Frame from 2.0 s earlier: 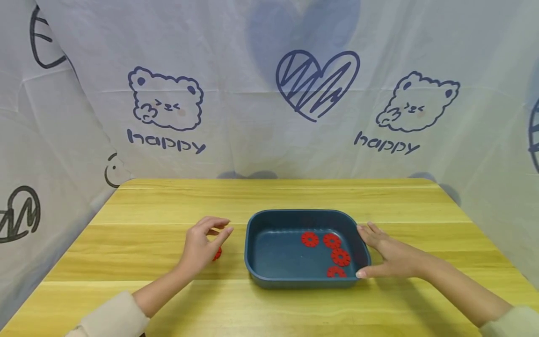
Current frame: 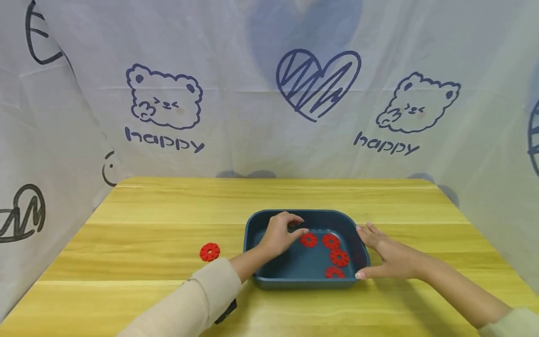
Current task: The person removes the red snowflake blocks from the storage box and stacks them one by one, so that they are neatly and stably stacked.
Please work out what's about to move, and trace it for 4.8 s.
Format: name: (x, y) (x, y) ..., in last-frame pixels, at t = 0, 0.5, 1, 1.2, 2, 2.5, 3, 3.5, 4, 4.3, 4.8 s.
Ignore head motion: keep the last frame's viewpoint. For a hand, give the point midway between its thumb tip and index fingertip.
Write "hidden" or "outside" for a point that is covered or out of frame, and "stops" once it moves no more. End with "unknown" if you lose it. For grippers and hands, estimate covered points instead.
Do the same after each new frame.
red snowflake block: (309, 240) (309, 240) (310, 241) (309, 241) (307, 240) (302, 233) (296, 231) (280, 225) (260, 224) (252, 229) (231, 231)
left hand: (302, 223) (300, 231) (300, 236) (299, 236) (298, 235) (295, 230) (288, 229) (272, 225) (254, 224) (245, 229) (226, 233)

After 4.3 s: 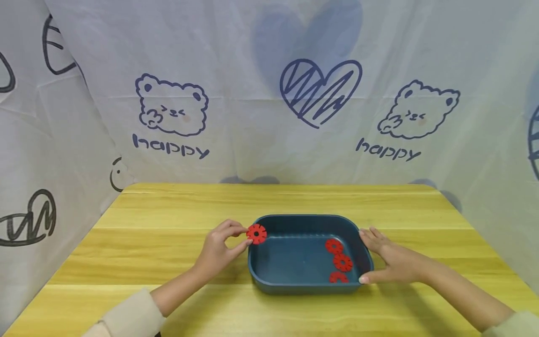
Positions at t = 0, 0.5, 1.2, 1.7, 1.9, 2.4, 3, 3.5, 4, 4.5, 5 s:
red snowflake block: (257, 234) (236, 235) (219, 251) (215, 254) stops
left hand: (250, 234) (230, 238) (214, 250) (210, 252) stops

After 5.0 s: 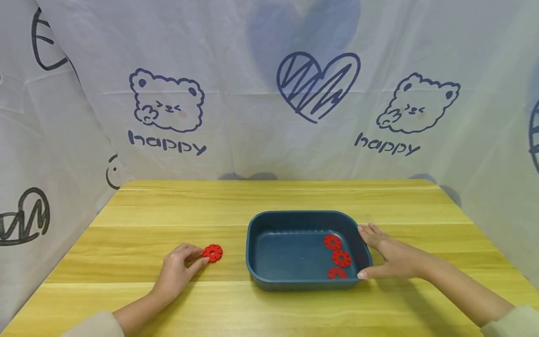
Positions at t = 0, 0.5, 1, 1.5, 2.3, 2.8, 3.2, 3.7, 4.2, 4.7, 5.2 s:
left hand: (208, 251) (213, 226) (234, 213) (265, 218) (303, 234) (328, 250) (332, 264) (328, 267) (327, 267) (327, 265) (322, 258)

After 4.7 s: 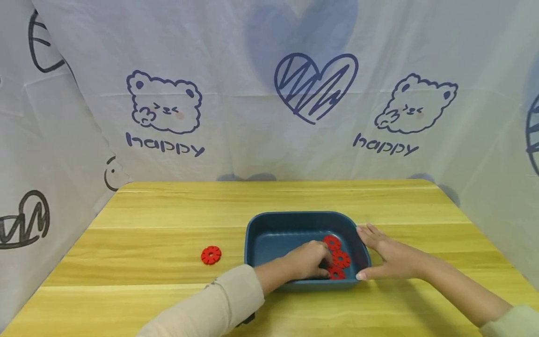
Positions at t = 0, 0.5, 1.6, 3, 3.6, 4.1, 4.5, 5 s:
red snowflake block: (336, 273) (329, 268) (312, 244) (272, 231) (255, 231) (230, 236) (217, 248) (211, 253)
left hand: (326, 266) (320, 259) (303, 240) (265, 232) (247, 232) (224, 236) (212, 246) (207, 249)

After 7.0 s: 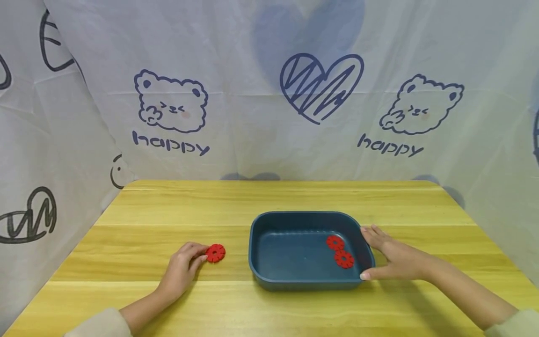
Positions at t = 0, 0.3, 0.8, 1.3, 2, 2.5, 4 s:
left hand: (210, 248) (211, 248) (207, 240) (220, 217) (254, 210) (278, 213) (336, 245)

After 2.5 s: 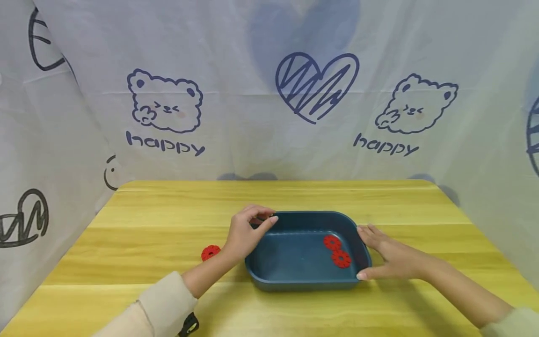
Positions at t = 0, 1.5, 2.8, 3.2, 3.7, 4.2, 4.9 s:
red snowflake block: (341, 259) (341, 259) (339, 262) (332, 261) (323, 256) (315, 243) (300, 239)
left hand: (275, 214) (332, 245) (325, 258) (322, 253) (314, 250) (306, 239) (291, 238)

